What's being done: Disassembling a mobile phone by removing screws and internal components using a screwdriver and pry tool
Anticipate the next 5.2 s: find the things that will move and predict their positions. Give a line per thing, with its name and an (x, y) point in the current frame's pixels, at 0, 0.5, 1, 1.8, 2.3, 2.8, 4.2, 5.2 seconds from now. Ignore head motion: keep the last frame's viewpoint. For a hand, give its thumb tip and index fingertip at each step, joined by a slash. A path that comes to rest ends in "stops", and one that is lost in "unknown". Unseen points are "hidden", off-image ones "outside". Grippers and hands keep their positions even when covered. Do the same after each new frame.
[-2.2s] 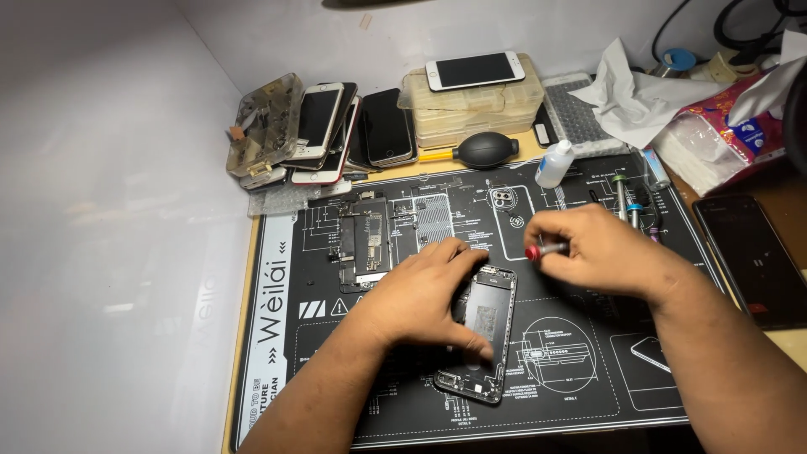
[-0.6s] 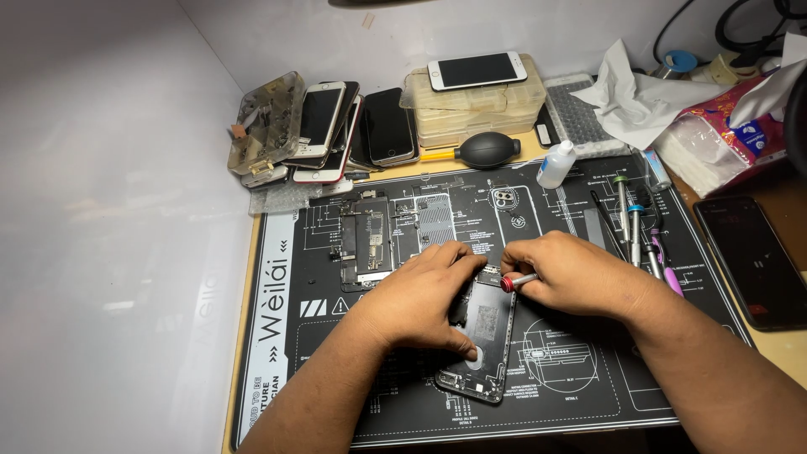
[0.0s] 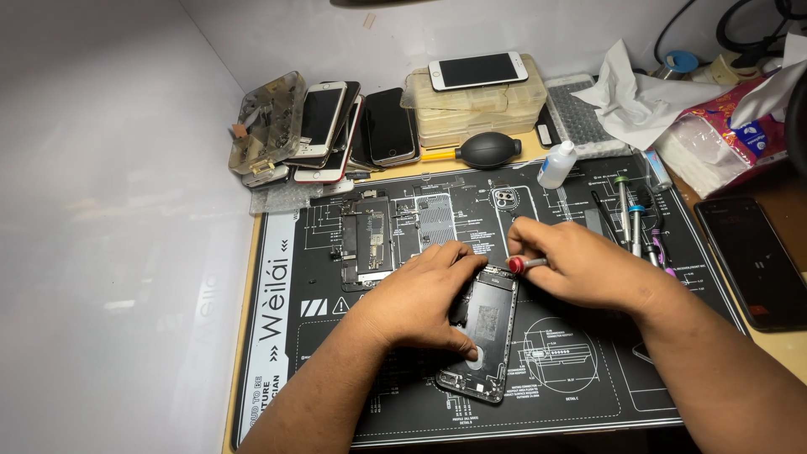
red-capped screwdriver: (531, 264) (515, 290) (503, 294) (562, 211) (563, 205) (559, 219) (545, 220) (534, 214)
left hand: (473, 361)/(481, 261) (473, 361)/(480, 261) (473, 363)/(480, 240) (475, 362)/(481, 247) (474, 364)/(482, 248) (475, 344)/(472, 245) (455, 298)/(464, 244) (464, 297)/(465, 258)
right hand: (521, 270)/(518, 259) (513, 297)/(506, 277) (510, 296)/(515, 278) (556, 221)/(554, 218) (560, 212)/(555, 206) (560, 229)/(556, 219) (539, 227)/(537, 219) (533, 214)/(525, 190)

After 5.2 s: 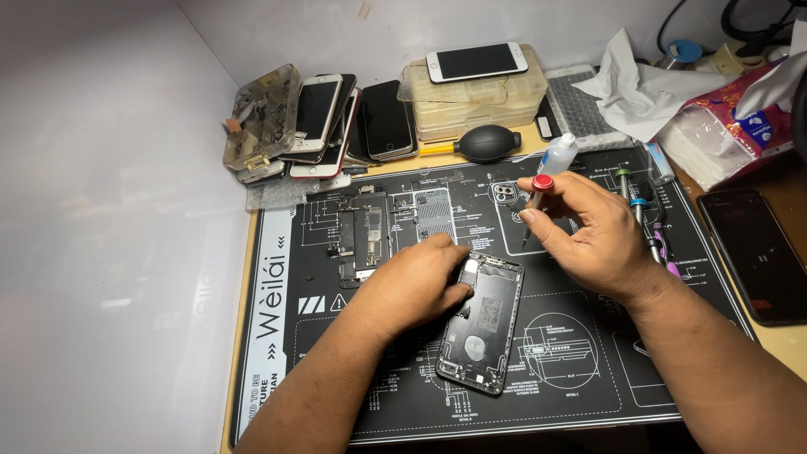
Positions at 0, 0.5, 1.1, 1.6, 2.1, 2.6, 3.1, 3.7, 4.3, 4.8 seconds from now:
small black phone component: hidden (471, 266) (475, 259) (465, 261) (455, 265) (454, 260) (460, 267) hidden hidden (359, 236)
left hand: (462, 293)/(463, 254) (465, 287)/(465, 253) (469, 267)/(471, 252) (471, 257)/(475, 256) (435, 236)/(443, 240) (449, 269)/(450, 248) (451, 276)/(449, 262) (340, 231)/(347, 234) (384, 220)/(372, 236) (462, 280)/(461, 257)
right hand: (532, 209)/(524, 184) (525, 214)/(523, 178) (524, 216)/(523, 180) (525, 216)/(525, 183) (526, 218)/(524, 185) stops

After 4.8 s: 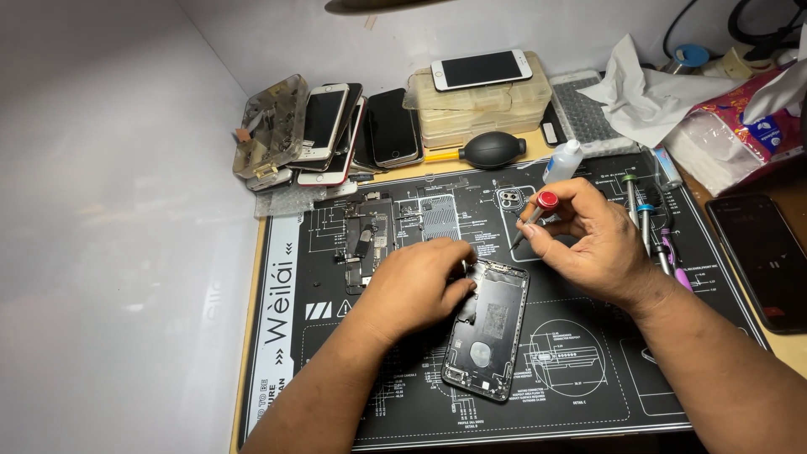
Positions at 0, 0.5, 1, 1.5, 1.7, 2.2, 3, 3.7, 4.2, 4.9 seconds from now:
red-capped screwdriver: (532, 219) (521, 225) (510, 236) (498, 244) (502, 240) (506, 236) (508, 232) (526, 181) (508, 173) (522, 194)
left hand: (467, 286)/(466, 263) (480, 288)/(476, 283) (479, 292)/(470, 291) (478, 293)/(472, 290) (478, 293)/(473, 289) (479, 292)/(472, 289) (478, 291)/(472, 289) (448, 243)/(448, 241) (448, 245)/(446, 241) (472, 263)/(476, 239)
right hand: (531, 229)/(537, 199) (522, 234)/(526, 176) (511, 237)/(501, 193) (497, 249)/(481, 214) (501, 245)/(483, 204) (507, 240)/(488, 198) (512, 248)/(504, 188) (511, 212)/(499, 193) (496, 223)/(486, 175) (522, 212)/(498, 186)

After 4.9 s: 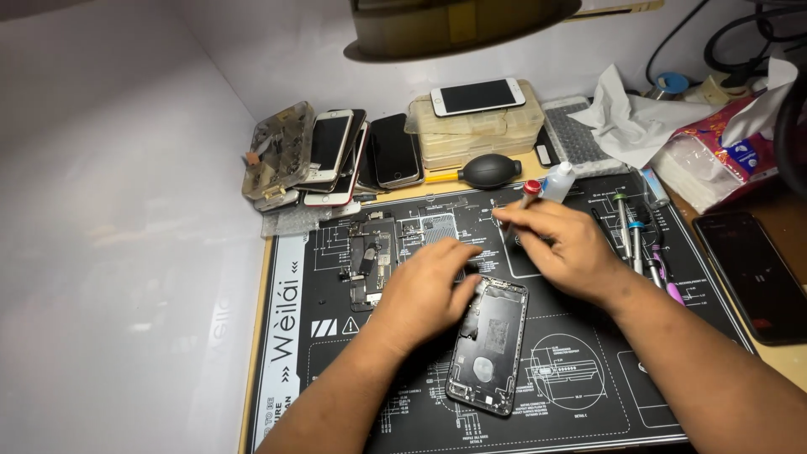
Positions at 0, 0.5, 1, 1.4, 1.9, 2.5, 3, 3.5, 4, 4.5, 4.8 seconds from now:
red-capped screwdriver: (521, 211) (519, 235) (508, 248) (508, 261) (509, 260) (508, 260) (508, 260) (508, 260) (509, 258) (507, 254) (518, 239)
left hand: (474, 277)/(478, 254) (486, 289)/(485, 273) (480, 298)/(481, 277) (469, 318)/(467, 296) (463, 311)/(469, 263) (439, 294)/(458, 262) (444, 294)/(457, 274) (452, 302)/(459, 274) (451, 310)/(458, 282) (456, 285)/(455, 273) (455, 277)/(454, 265)
right hand: (521, 228)/(498, 204) (517, 258)/(513, 188) (505, 267)/(495, 211) (507, 265)/(488, 231) (504, 267)/(490, 231) (504, 271)/(491, 231) (504, 271)/(489, 231) (504, 269)/(490, 230) (509, 266)/(491, 226) (507, 269)/(493, 217) (519, 258)/(516, 194)

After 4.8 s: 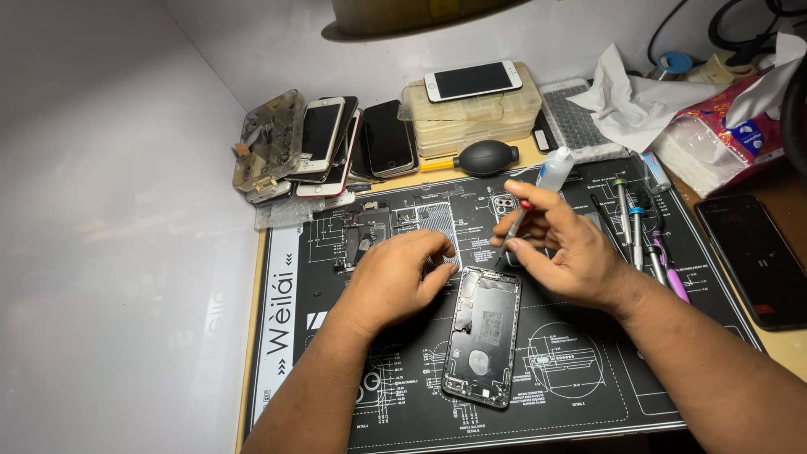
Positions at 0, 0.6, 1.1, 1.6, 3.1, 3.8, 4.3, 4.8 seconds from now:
red-capped screwdriver: (513, 228) (524, 180) (512, 218) (508, 220) (505, 231) stops
left hand: (449, 269)/(448, 257) (468, 253)/(467, 239) (466, 263)/(466, 257) (471, 270)/(471, 264) (493, 267)/(492, 264) (493, 271)/(491, 268) (473, 267)/(475, 260) (477, 274)/(479, 268)
right hand: (514, 248)/(511, 183) (514, 200)/(500, 188) (509, 242)/(494, 238) (507, 244)/(491, 243) (504, 251)/(493, 190) stops

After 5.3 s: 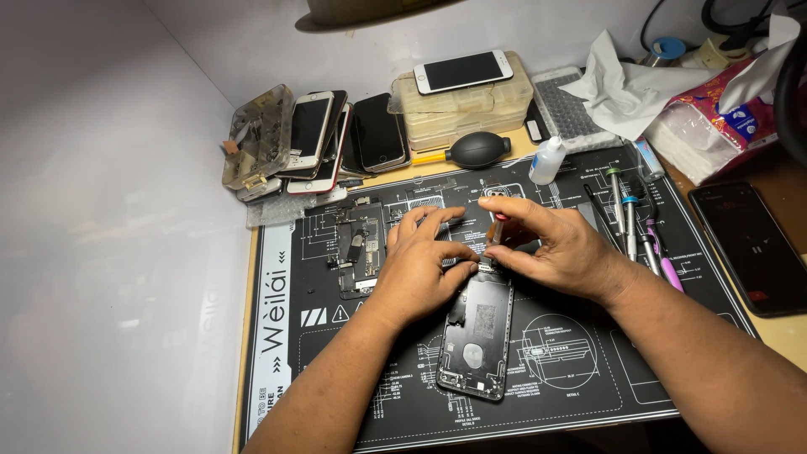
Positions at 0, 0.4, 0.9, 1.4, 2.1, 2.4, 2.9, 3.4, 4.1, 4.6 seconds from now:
red-capped screwdriver: (497, 233) (498, 234) (498, 235) (510, 225) (514, 213) (529, 193) (536, 192) (545, 187) (547, 188) (528, 203)
left hand: (471, 267)/(473, 261) (471, 268)/(474, 262) (471, 267)/(474, 261) (472, 269)/(475, 260) (474, 261)/(472, 256) (460, 236)/(456, 232) (474, 223)/(473, 223) (478, 196)/(474, 201) (463, 204)/(470, 202) (448, 267)/(453, 256)
right hand: (492, 250)/(484, 199) (496, 251)/(480, 200) (498, 251)/(481, 203) (507, 242)/(499, 181) (509, 227)/(515, 163) (519, 208)/(530, 147) (528, 205)/(532, 146) (538, 198)/(545, 139) (540, 199)/(543, 142) (522, 223)/(523, 155)

